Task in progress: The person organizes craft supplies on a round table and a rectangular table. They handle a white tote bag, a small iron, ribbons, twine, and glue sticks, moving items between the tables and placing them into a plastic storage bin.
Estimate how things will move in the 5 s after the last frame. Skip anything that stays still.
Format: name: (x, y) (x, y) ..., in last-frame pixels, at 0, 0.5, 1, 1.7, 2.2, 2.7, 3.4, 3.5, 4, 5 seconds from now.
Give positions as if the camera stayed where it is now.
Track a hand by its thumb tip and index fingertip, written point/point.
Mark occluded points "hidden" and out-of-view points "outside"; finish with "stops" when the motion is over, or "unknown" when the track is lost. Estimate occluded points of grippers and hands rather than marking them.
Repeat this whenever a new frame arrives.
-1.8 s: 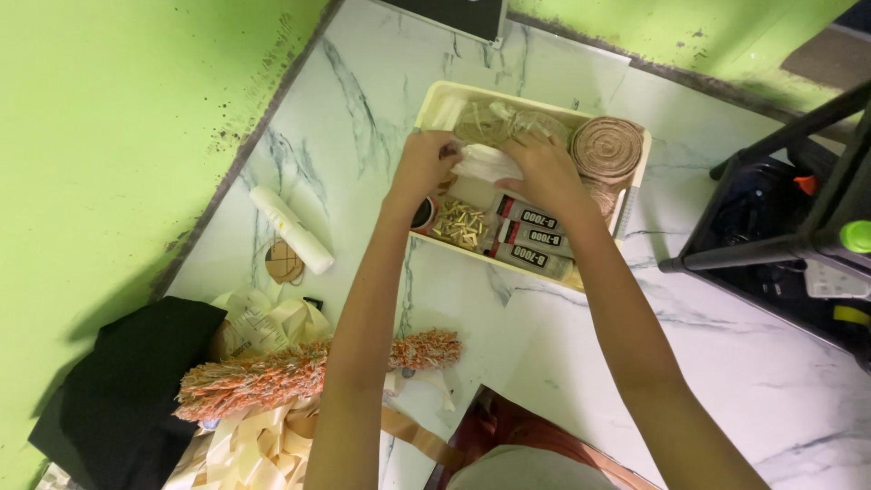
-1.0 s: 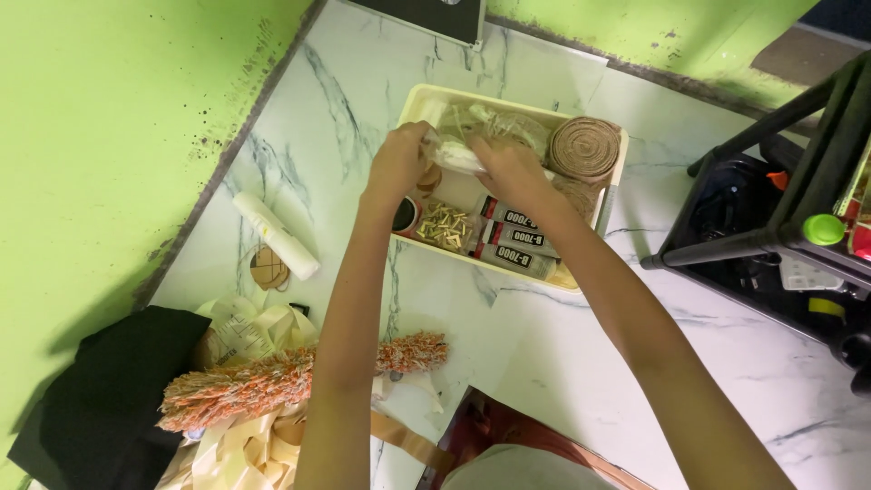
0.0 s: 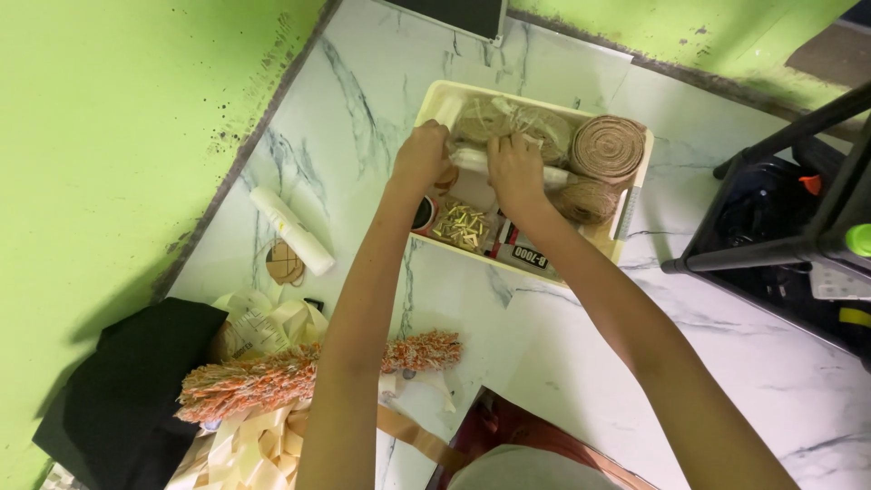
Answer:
clear pack of white glue sticks: (504, 166) (502, 162) (508, 166) (492, 170) (496, 170) (365, 294) stops
fluffy orange duster: (310, 374) (310, 374) (310, 374) (310, 374) (310, 374) (310, 374) (276, 352) (278, 349) (229, 448) (229, 448)
strip roll of round stickers: hidden hidden hidden hidden hidden hidden (219, 385) (219, 385) (206, 395) (180, 464)
tangled cream satin ribbon: (250, 446) (250, 446) (250, 446) (250, 446) (250, 446) (250, 446) (241, 452) (243, 458) outside outside
left hand: (441, 160)/(443, 145) (445, 146)/(449, 146) (447, 153)/(448, 148) (450, 157)/(451, 156) (465, 173)/(471, 159) (336, 312)/(328, 295) (291, 464)/(233, 455) (263, 479)/(239, 464) outside outside/(161, 486)
right hand: (500, 186)/(500, 147) (501, 159)/(493, 149) (468, 179)/(464, 147) (528, 178)/(514, 168) (524, 186)/(511, 171) (352, 325)/(337, 306) (303, 324)/(267, 303) (310, 312)/(270, 287) (214, 419)/(201, 419) outside

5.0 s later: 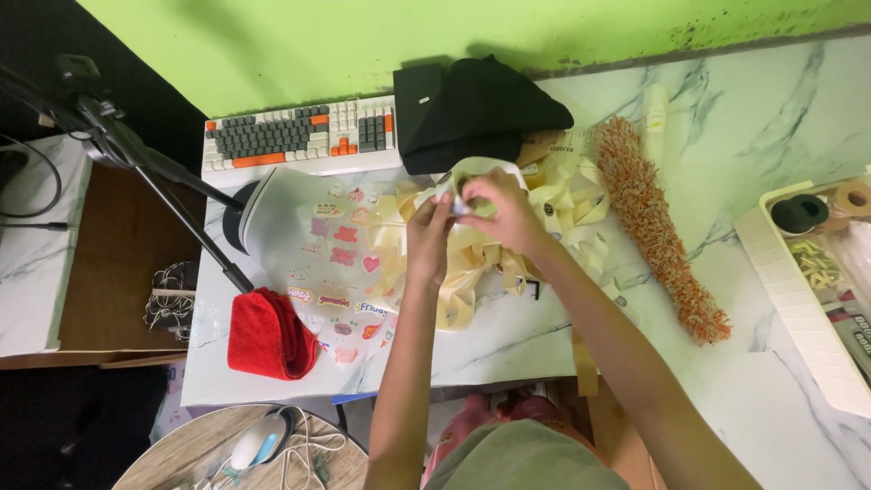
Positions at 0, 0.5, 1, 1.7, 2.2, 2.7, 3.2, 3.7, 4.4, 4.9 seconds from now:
strip roll of round stickers: (460, 201) (438, 222) (436, 218) (412, 199) (454, 212) (435, 211) (433, 202) (416, 218) (412, 232) (405, 219)
left hand: (444, 196)/(455, 200) (440, 234)/(438, 240) (425, 236)/(441, 238) (406, 206)/(415, 188) (447, 235)/(446, 210) (419, 213)/(433, 225) (424, 217)/(443, 219) (413, 225)/(404, 231) (396, 210)/(413, 225) (378, 198)/(398, 215)
right hand: (457, 225)/(464, 202) (455, 237)/(428, 198) (467, 198)/(442, 193) (444, 250)/(434, 267) (471, 198)/(436, 215) (462, 225)/(456, 201) (468, 217)/(448, 215) (501, 190)/(492, 162) (432, 243)/(414, 206) (433, 217)/(428, 211)

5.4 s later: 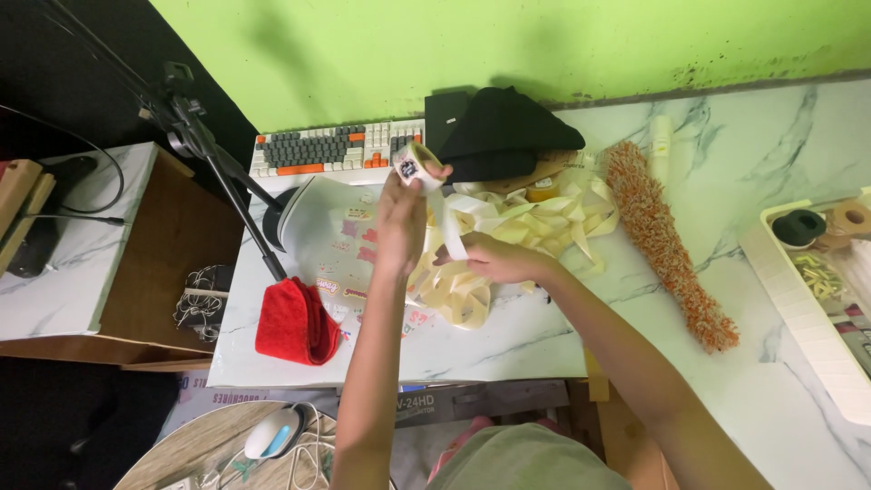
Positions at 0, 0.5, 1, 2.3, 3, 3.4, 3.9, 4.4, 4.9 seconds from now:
strip roll of round stickers: (419, 167) (446, 188) (442, 220) (457, 200) (461, 224) (474, 225) (461, 199) (498, 237) (492, 234)
left hand: (420, 178)/(421, 155) (451, 202)/(448, 182) (441, 226)/(436, 218) (458, 216)/(464, 202) (467, 226)/(471, 238) (472, 217)/(482, 235) (460, 216)/(474, 200) (496, 254)/(493, 220) (484, 221)/(495, 237)
right hand: (464, 261)/(436, 257) (489, 265)/(457, 269) (549, 168)/(517, 179) (470, 256)/(461, 276) (560, 181)/(537, 193) (490, 247)/(483, 205) (487, 268)/(472, 268) (539, 204)/(507, 203) (510, 243)/(505, 227)

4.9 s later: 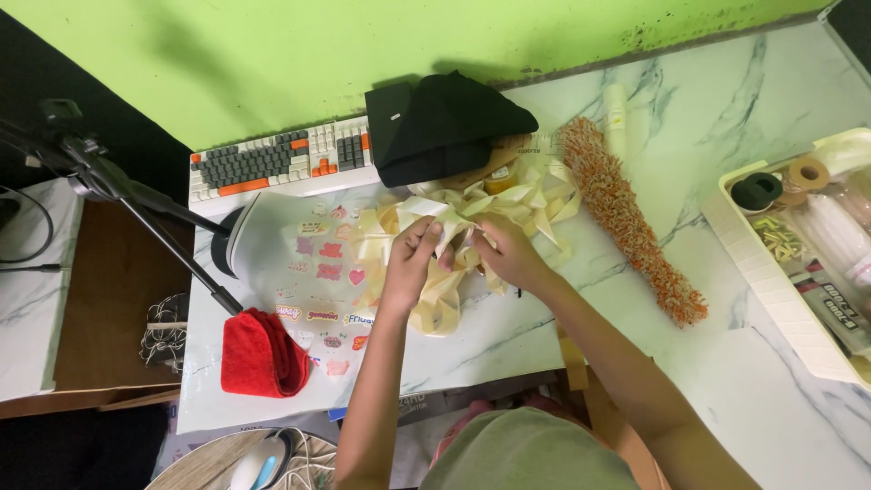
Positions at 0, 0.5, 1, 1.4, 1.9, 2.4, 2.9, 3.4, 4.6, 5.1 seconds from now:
strip roll of round stickers: (450, 233) (456, 226) (453, 226) (459, 208) (537, 235) (698, 250) (838, 278) outside (835, 201) (843, 175)
left hand: (438, 224)/(453, 238) (434, 219)/(448, 239) (430, 215)/(450, 229) (459, 224)/(469, 208) (523, 247)/(522, 220) (673, 260)/(664, 256) (815, 273)/(795, 286) (847, 232)/(845, 219) (819, 249)/(829, 232) (611, 192)/(612, 186)
right hand: (472, 237)/(465, 221) (474, 226)/(464, 204) (480, 231)/(473, 235) (463, 263)/(457, 291) (593, 213)/(536, 220) (700, 255)/(715, 245) (824, 288)/(813, 277) (858, 235)/(870, 236) (832, 227)/(822, 212) (624, 199)/(625, 173)

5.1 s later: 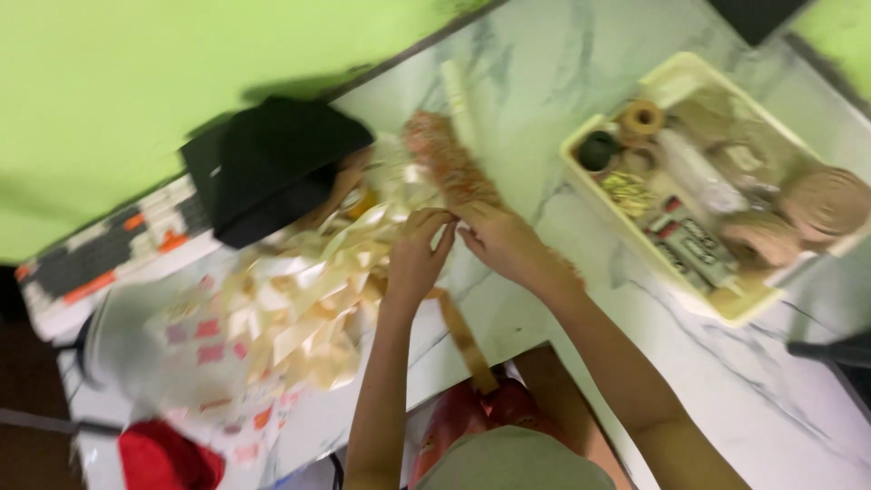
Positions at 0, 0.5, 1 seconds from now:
tangled cream satin ribbon: (313, 297) (348, 294) (324, 301)
left hand: (452, 227)/(451, 219) (346, 327)/(333, 303) (326, 327)/(294, 277)
right hand: (462, 233)/(454, 207) (359, 317)/(324, 282) (322, 335)/(308, 312)

